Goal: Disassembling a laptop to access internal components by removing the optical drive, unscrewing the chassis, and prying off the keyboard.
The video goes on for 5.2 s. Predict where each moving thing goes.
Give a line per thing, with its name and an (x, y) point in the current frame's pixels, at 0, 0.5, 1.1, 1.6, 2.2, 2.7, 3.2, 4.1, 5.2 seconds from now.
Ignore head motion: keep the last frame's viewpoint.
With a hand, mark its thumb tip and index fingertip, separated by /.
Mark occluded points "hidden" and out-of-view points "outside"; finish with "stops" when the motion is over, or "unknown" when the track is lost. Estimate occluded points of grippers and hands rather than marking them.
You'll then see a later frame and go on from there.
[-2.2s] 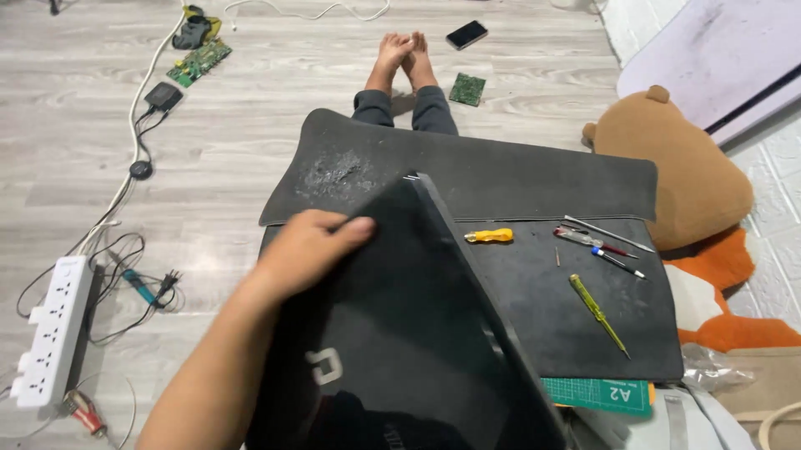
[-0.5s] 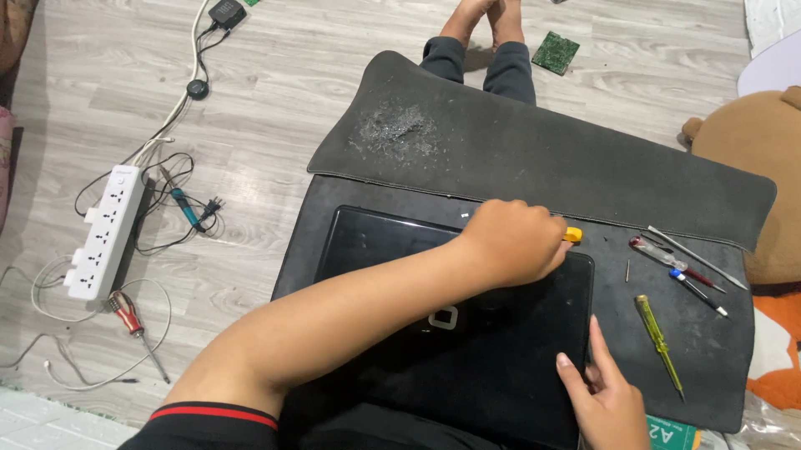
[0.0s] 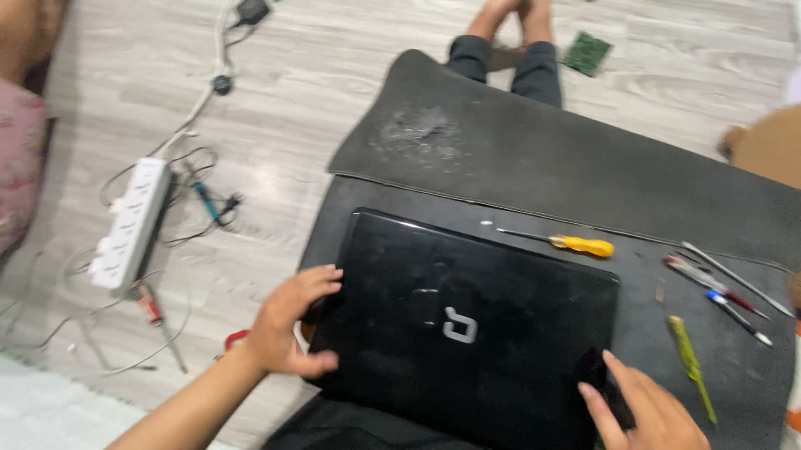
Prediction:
black Compaq laptop: (461, 325) (464, 328) (465, 324) (465, 323) (466, 323) (473, 325) (460, 310) (484, 259) (489, 260)
yellow-orange handled screwdriver: (569, 244) (569, 244) (499, 210) (578, 231) (661, 268) stops
left hand: (345, 361)/(342, 285) (345, 405)/(333, 288) (351, 393)/(326, 288) (348, 395)/(330, 289) (348, 393)/(327, 285) (338, 376)/(322, 288) (349, 382)/(343, 300) (344, 385)/(342, 303) (362, 257)/(350, 231)
right hand: (585, 396)/(604, 362) (557, 245)/(558, 217) (499, 228)/(499, 222) (596, 238)/(595, 231) (442, 445)/(448, 367) (466, 438)/(445, 403) (607, 221)/(630, 207) (618, 90)/(639, 50) (620, 336)/(642, 308)

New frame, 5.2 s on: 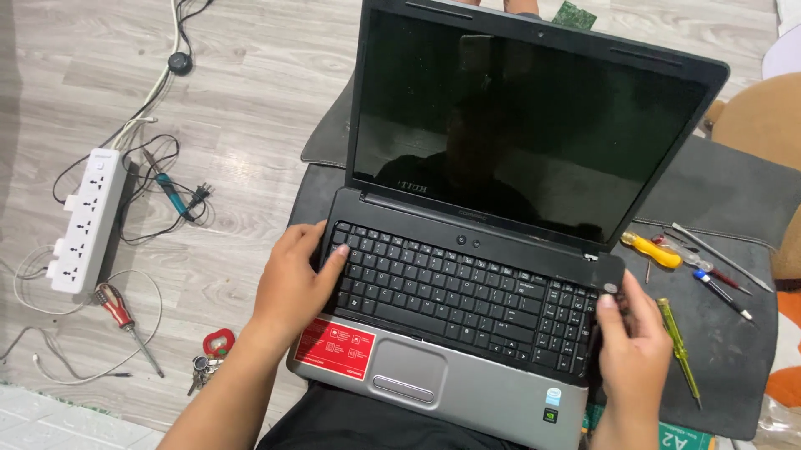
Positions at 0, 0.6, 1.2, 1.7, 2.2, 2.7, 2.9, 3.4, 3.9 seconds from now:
black plastic keyboard bezel: (471, 243) (472, 244) (475, 242) (482, 272) (493, 222) (507, 190) (512, 195) (522, 197) (735, 214)
black laptop keyboard: (459, 296) (459, 296) (459, 296) (459, 296) (459, 296) (459, 296) (459, 296) (473, 297) (493, 298)
left hand: (340, 252)/(326, 226) (332, 233)/(325, 211) (341, 234)/(334, 212) (315, 223)/(339, 191) (321, 184)/(351, 158) (355, 192)/(356, 167) (372, 223)/(360, 178) (396, 327)/(432, 241) (422, 288)/(426, 244)
right hand: (602, 304)/(622, 275) (610, 298)/(630, 270) (618, 327)/(634, 290) (665, 318)/(652, 292) (648, 274)/(654, 258) (638, 254)/(650, 237) (645, 257)/(657, 249) (662, 262)/(679, 256) (743, 281)/(747, 263)

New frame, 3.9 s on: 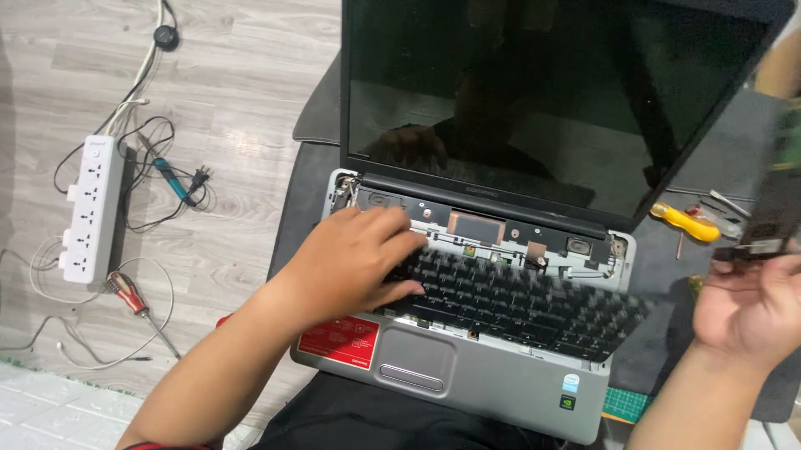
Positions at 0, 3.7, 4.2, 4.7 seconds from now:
black plastic keyboard bezel: (773, 188) (753, 163) (785, 134) outside
black laptop keyboard: (494, 297) (460, 342) stops
left hand: (417, 286)/(419, 240) (385, 385)/(401, 352) (385, 387)/(392, 359) (370, 370)/(388, 353)

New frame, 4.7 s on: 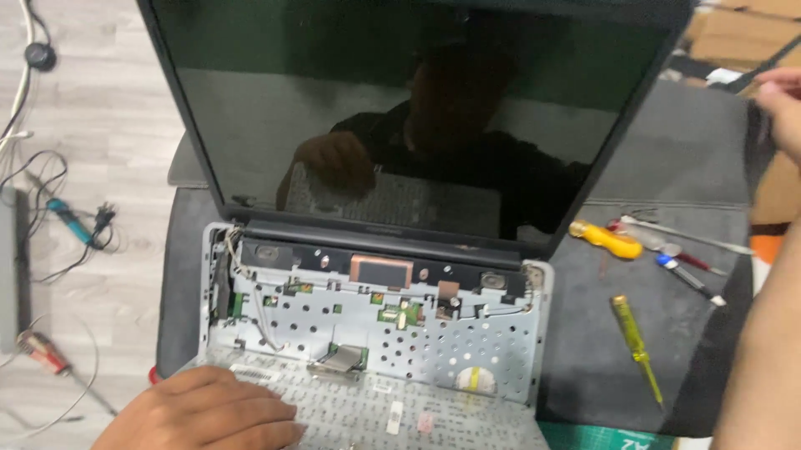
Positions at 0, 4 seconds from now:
black plastic keyboard bezel: (745, 82) (578, 291)
black laptop keyboard: (363, 410) (341, 426)
left hand: outside/(294, 426) outside

